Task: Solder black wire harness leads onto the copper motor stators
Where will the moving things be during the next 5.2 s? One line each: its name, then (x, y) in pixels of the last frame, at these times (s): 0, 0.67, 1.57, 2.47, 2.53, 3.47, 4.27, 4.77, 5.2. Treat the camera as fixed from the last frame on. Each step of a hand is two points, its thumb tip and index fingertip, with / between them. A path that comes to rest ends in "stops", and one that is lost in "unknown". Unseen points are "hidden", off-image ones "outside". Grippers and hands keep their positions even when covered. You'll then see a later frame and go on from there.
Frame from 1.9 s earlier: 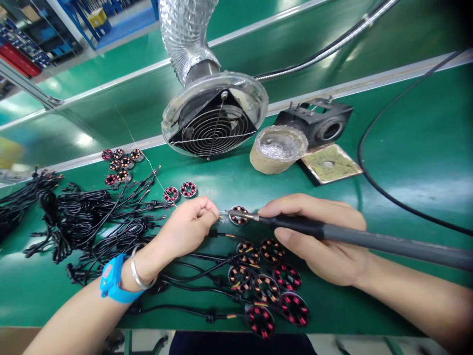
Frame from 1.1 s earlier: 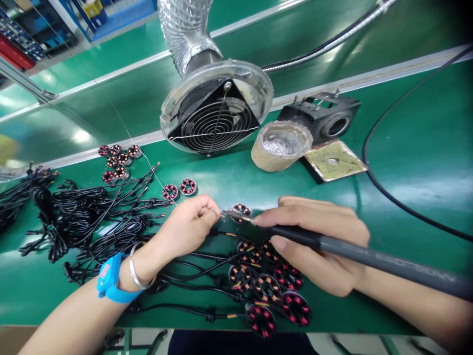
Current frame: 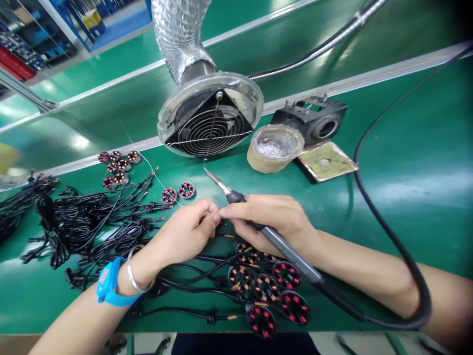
soldering iron with grey handle: (272, 237) (266, 227) (347, 233) (351, 240) (351, 241) (268, 235) (271, 226) (275, 219) (353, 227)
left hand: (221, 214)/(214, 229) (220, 212)/(214, 222) (219, 207)/(217, 219) (221, 207)/(218, 221) (221, 207)/(219, 220) (222, 209)/(214, 227) stops
right hand: (238, 214)/(222, 217) (236, 212)/(222, 206) (285, 222)/(267, 221) (287, 226)/(267, 224) (286, 223)/(267, 220) (238, 219)/(221, 215) (240, 217)/(232, 210) (239, 213)/(234, 197) (291, 224)/(270, 220)

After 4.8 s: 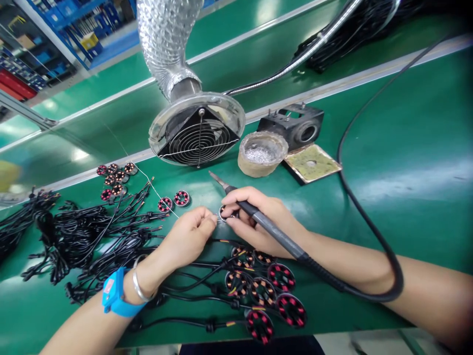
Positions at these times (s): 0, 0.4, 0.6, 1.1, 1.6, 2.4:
soldering iron with grey handle: (265, 223) (329, 228) (327, 231) (323, 235) (338, 236) (263, 226)
right hand: (231, 218)/(225, 204) (277, 227)/(256, 225) (276, 229)/(255, 230) (274, 232)/(253, 234) (288, 233)/(268, 233) (236, 217)/(237, 217)

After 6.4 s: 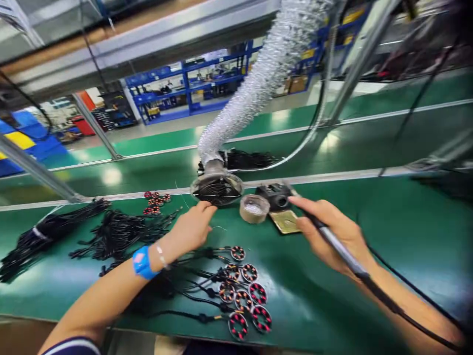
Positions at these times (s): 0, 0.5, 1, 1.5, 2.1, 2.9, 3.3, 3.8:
soldering iron with grey handle: (329, 237) (363, 232) (307, 211) stops
thin silver solder wire: (185, 202) (194, 214) stops
round copper motor stator: (238, 253) (238, 253) (238, 253) (238, 253) (238, 256) (235, 244) (234, 240) (236, 239)
bunch of black cables with stators: (194, 255) (194, 255) (194, 255) (194, 255) (188, 269) (191, 253) (191, 251) (190, 244)
left hand: (207, 226)/(216, 208) (142, 254)/(142, 244) (148, 267)/(150, 258) (144, 266)/(149, 262) (134, 275)/(142, 277) (153, 265)/(151, 251) (156, 261)/(151, 249) (151, 252)/(146, 240)
right hand: (304, 217)/(295, 202) (318, 217)/(313, 208) (280, 203)/(284, 202) (276, 236)/(278, 228) (238, 265)/(233, 254) (235, 248)/(231, 238) (238, 245)/(230, 234) (238, 244)/(230, 232)

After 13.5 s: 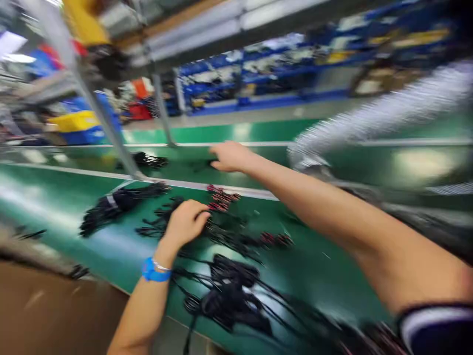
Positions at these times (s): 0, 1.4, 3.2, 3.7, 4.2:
bunch of black cables with stators: (201, 165) (178, 154) stops
bunch of black cables with stators: hidden (302, 291) (204, 155) (237, 148) (236, 150)
left hand: (209, 214)/(210, 212) (240, 255)/(238, 256) (176, 162)/(170, 164) unknown
right hand: (218, 167)/(216, 158) (420, 331)/(382, 307) (245, 177)/(235, 167) (249, 155)/(254, 152) (244, 148)/(247, 144)

